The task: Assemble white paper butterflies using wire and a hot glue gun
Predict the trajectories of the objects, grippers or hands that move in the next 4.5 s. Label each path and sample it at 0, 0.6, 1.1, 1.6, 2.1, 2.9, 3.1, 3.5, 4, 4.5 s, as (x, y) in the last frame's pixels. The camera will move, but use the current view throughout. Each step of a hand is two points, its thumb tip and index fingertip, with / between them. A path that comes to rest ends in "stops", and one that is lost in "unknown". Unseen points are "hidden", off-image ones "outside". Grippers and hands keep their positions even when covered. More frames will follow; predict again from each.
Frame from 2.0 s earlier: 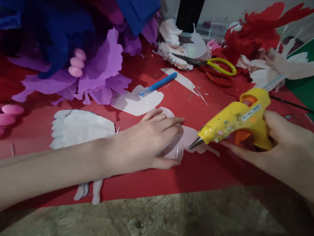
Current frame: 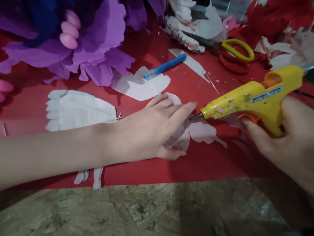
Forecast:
yellow hot glue gun: (258, 98) (259, 94) (245, 116) (242, 115) (253, 113) (246, 114) (245, 114) (245, 117) (247, 111) (245, 110)
left hand: (183, 149)/(197, 109) (182, 148)/(193, 105) (178, 151)/(192, 107) (178, 149)/(190, 115) (179, 148)/(188, 119) (182, 148)/(193, 110) (182, 147)/(194, 108) stops
right hand: (245, 118)/(272, 123) (231, 120)/(278, 121) (220, 140)/(259, 133) (221, 142)/(265, 138) (225, 140)/(281, 140) (224, 141)/(271, 137) (223, 138)/(274, 137) (223, 142)/(269, 138) (222, 138)/(275, 137) (222, 135)/(274, 136)

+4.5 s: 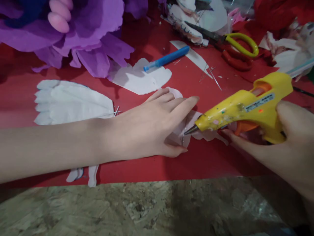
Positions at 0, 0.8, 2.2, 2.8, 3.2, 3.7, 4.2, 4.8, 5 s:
yellow hot glue gun: (250, 106) (260, 97) (257, 107) (257, 97) (274, 87) (281, 76) (264, 81) (270, 81) (299, 77)
white paper butterfly wing: (183, 127) (183, 127) (183, 127) (183, 127) (183, 127) (183, 127) (190, 123) (190, 126) (190, 127)
left hand: (182, 141)/(196, 102) (181, 143)/(196, 102) (182, 143)/(194, 102) (182, 146)/(194, 102) (185, 145)/(197, 103) (220, 122)/(215, 78) (189, 103)/(193, 119) (177, 169)/(195, 124) (173, 172)/(195, 136)
right hand: (225, 132)/(278, 133) (224, 123)/(283, 127) (226, 131)/(284, 132) (228, 121)/(283, 123) (242, 114)/(280, 111) (257, 94)/(267, 98) (243, 98)/(266, 98) (257, 91)/(283, 77) (259, 98)/(257, 86)

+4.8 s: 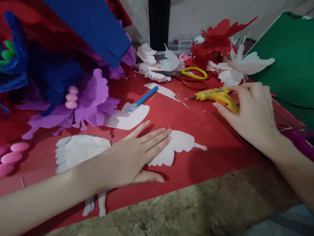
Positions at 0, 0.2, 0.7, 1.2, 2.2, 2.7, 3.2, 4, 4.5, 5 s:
white paper butterfly wing: (169, 144) (169, 146) (169, 146) (169, 146) (169, 146) (169, 146) (165, 145) (162, 134) (158, 167) (156, 162)
left hand: (166, 182)/(174, 142) (164, 186)/(177, 151) (163, 187)/(176, 142) (155, 195)/(178, 171) (160, 177)/(170, 160) (153, 144)/(145, 139) (150, 146)/(147, 147) (161, 146)/(156, 151) (151, 158)/(165, 158) (146, 158)/(158, 150)
right hand: (213, 104)/(226, 91) (206, 115)/(204, 106) (188, 141)/(175, 139) (188, 140)/(176, 140) (177, 146)/(167, 134) (181, 133)/(178, 130) (179, 133)/(176, 129) (165, 129)/(166, 130) (169, 159)/(163, 158) (177, 169)/(172, 182)

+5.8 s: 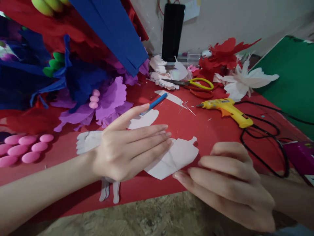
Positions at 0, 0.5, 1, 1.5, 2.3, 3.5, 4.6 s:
white paper butterfly wing: (170, 156) (166, 159) (166, 158) (174, 166) (167, 132) (171, 129) (170, 142)
left hand: (161, 151)/(171, 146) (160, 136)/(167, 140) (156, 132)/(164, 139) (161, 143)/(171, 147) (172, 137)/(172, 140) (175, 181)/(156, 197) (169, 159)/(172, 135)

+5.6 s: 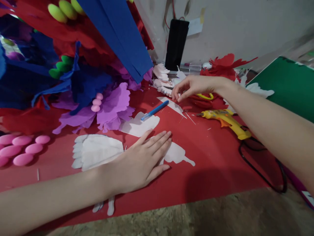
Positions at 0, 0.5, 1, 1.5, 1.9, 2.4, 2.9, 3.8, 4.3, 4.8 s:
white paper butterfly wing: (170, 151) (171, 150) (173, 158) (167, 158) (166, 152) (168, 155) (168, 159) stops
thin white wire: (180, 108) (187, 113) (184, 140) (188, 186) (188, 188) (180, 166) (172, 166) stops
left hand: (170, 166)/(173, 142) (165, 159)/(169, 155) (157, 162)/(175, 168) (154, 147)/(147, 146) (152, 137)/(156, 134) (167, 165)/(173, 153) (163, 181)/(179, 158) (168, 179)/(178, 160) stops
right hand: (176, 104)/(177, 102) (187, 108)/(189, 109) (192, 137)/(196, 139) (195, 169)/(198, 173) (194, 172)/(196, 177) (191, 151)/(189, 156) (184, 155)/(181, 158) (184, 156)/(180, 160) (185, 156)/(178, 160) (186, 158)/(183, 161)

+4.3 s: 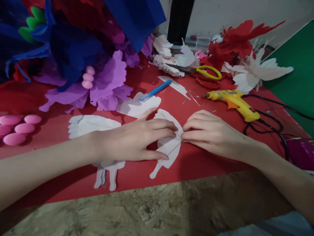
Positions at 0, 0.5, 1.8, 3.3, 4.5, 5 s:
thin white wire: (174, 148) (175, 148) (170, 145) (185, 147) (192, 81) (204, 69)
scissors with yellow and red handles: (197, 71) (197, 71) (197, 71) (197, 69) hidden (201, 107)
left hand: (167, 159)/(180, 140) (167, 159)/(179, 139) (174, 132)/(179, 135) (173, 143)/(173, 150) (176, 73)/(175, 78) (180, 91)/(184, 93)
right hand: (187, 136)/(180, 141) (189, 138)/(185, 142) (188, 130)/(186, 133) (195, 71)/(196, 67) unknown

